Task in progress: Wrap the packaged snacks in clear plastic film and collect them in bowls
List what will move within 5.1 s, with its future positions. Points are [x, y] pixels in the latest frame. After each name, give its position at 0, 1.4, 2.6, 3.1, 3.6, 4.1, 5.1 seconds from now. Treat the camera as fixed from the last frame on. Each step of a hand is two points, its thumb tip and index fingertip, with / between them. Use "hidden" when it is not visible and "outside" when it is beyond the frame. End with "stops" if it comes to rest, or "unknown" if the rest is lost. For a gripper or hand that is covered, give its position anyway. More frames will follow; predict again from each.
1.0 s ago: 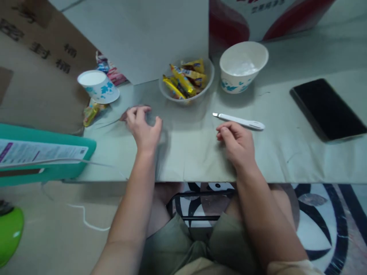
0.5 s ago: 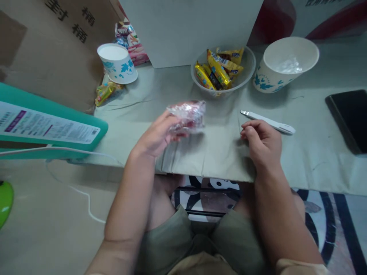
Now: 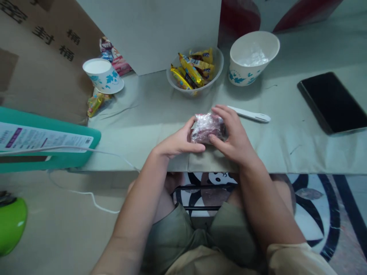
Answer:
red and brown snack packets: [206, 128] [190, 112] [194, 129] [194, 130] [189, 124] [188, 128] [192, 136]
clear plastic film: [206, 128] [191, 111] [195, 128] [189, 128] [192, 126] [188, 133] [176, 148]
white utility knife: [249, 115] [209, 116] [250, 119] stops
left hand: [206, 144]/[207, 119] [199, 125]/[190, 117] [191, 129]/[188, 119] [165, 121]/[164, 126] [179, 129]/[171, 119] [166, 139]/[165, 141] [165, 128]/[162, 130]
right hand: [209, 136]/[209, 112] [212, 125]/[208, 127] [230, 131]/[222, 118] [229, 135]/[225, 140] [209, 136]/[205, 127] [201, 160]/[194, 153] [187, 144]/[185, 129]

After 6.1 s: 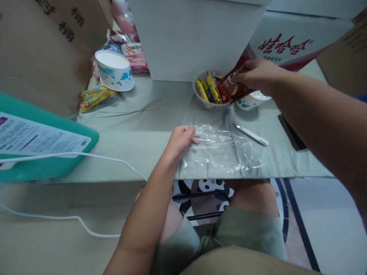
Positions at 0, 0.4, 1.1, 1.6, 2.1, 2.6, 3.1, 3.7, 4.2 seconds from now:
red and brown snack packets: [232, 86] [213, 90] [218, 88] stops
clear plastic film: [218, 150] [216, 150] [212, 156] [211, 145] [211, 145] [222, 145] [225, 155] [229, 162] [211, 171]
left hand: [195, 131]/[194, 136] [197, 133]/[195, 138] [205, 143]/[202, 133] [194, 117]/[192, 126] [188, 114]/[190, 130] [202, 129]/[197, 147] [192, 123]/[198, 136] [204, 143]/[205, 130] [213, 156]/[210, 137]
right hand: [231, 78]/[234, 77] [203, 89]/[208, 84] [226, 159]/[229, 148] [243, 171]/[239, 169] [242, 138]/[245, 140] [266, 155]/[272, 144] [257, 164]/[259, 159] [266, 161]/[272, 153] [216, 177]/[218, 176]

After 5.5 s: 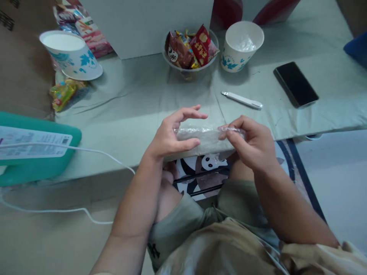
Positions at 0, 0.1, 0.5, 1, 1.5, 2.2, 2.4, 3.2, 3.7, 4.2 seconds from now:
clear plastic film: [205, 137] [212, 138] [203, 126] [208, 130] [206, 129] [251, 19] [237, 47] [241, 46] [244, 45] [244, 45]
white paper bowl with blue leaves: [71, 56] [71, 56] [71, 56] [71, 56] [71, 56] [71, 56] [71, 56] [65, 60] [72, 54] [111, 66]
left hand: [204, 145]/[201, 124] [205, 134]/[202, 125] [197, 127]/[195, 122] [196, 127]/[197, 126] [212, 129]/[213, 116] [196, 109]/[194, 109] [183, 103]/[182, 104] [157, 104]/[155, 104] [154, 104]/[156, 104] [171, 115]/[170, 119]
right hand: [223, 132]/[226, 137] [227, 114]/[227, 117] [212, 129]/[214, 128] [222, 125]/[226, 117] [216, 127]/[218, 129] [255, 28]/[255, 29] [229, 47]/[233, 55] [54, 63]/[24, 31] [65, 43]/[74, 49] [122, 62]/[122, 60]

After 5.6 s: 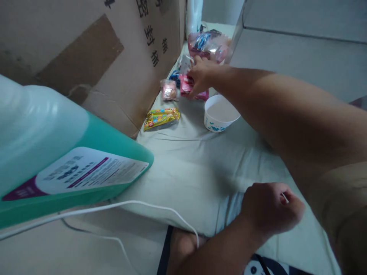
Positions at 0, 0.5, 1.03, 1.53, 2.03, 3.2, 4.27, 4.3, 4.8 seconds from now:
white utility knife: [364, 214] [364, 214] [364, 214] [364, 214] [364, 214] [364, 214] outside outside outside
pink Nabati wafer pack: [193, 87] [279, 207] [285, 202] [268, 194] [246, 167] stops
white and yellow snack packets: [188, 66] [316, 176] [321, 186] [314, 183] [340, 210] [316, 214] [326, 218] [328, 219] [332, 216]
clear plastic film: [187, 64] [320, 173] [324, 186] [314, 180] [347, 200] [319, 211] [335, 212] [335, 212] [334, 205]
left hand: [296, 206]/[285, 210] outside outside [305, 222]/[312, 205] outside/[326, 200] [353, 256]/[335, 205] [338, 231]/[309, 188] [338, 230]/[309, 188] [361, 241]/[333, 201]
right hand: [184, 97]/[190, 82] [281, 218]/[283, 185] [332, 215]/[326, 195] [339, 205]/[343, 194] outside [332, 209]/[329, 212] outside outside outside

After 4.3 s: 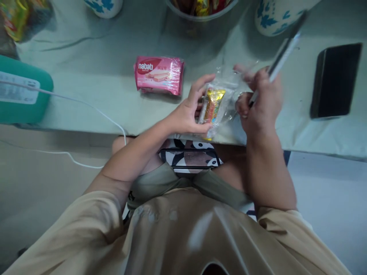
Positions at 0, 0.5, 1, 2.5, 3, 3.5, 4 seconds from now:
white utility knife: [279, 61] [268, 83] [227, 114] [254, 93] stops
white and yellow snack packets: [214, 107] [211, 101] [208, 89] [200, 99] stops
clear plastic film: [222, 99] [216, 91] [212, 76] [192, 94] [193, 91] [199, 101] [196, 116]
left hand: [208, 111]/[205, 80] [217, 113]/[213, 85] [213, 106]/[206, 73] [153, 79]/[152, 79] [163, 71]/[157, 74] [170, 91]/[168, 89] [172, 126]/[166, 129]
right hand: [260, 70]/[252, 83] [263, 87]/[247, 96] [218, 108]/[217, 121] [241, 105]/[228, 101] [228, 104]/[223, 101] [232, 135]/[232, 142] [208, 120]/[197, 104]

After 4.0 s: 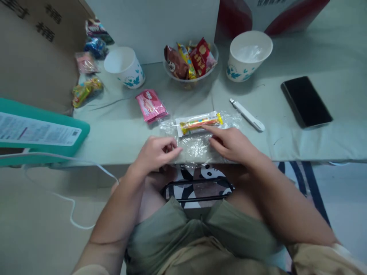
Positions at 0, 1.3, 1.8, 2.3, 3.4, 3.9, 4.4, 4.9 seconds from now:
white and yellow snack packets: [200, 124] [200, 125] [274, 29] [186, 51] [187, 54] [189, 56] stops
clear plastic film: [200, 137] [189, 130] [199, 125] [194, 124] [195, 131] [197, 134] [189, 134] [200, 137]
left hand: [180, 148]/[175, 151] [164, 112]/[166, 114] [164, 110]/[165, 112] [165, 111]/[166, 114] [168, 112]/[169, 115] [171, 114]/[171, 120] [155, 115]/[151, 107] [185, 157]/[191, 152]
right hand: [210, 139]/[199, 128] [198, 134]/[193, 115] [250, 27]/[259, 14] [177, 37]/[188, 15] [189, 69]/[186, 49] [207, 79]/[202, 78] [206, 145]/[202, 139] [219, 134]/[212, 122]

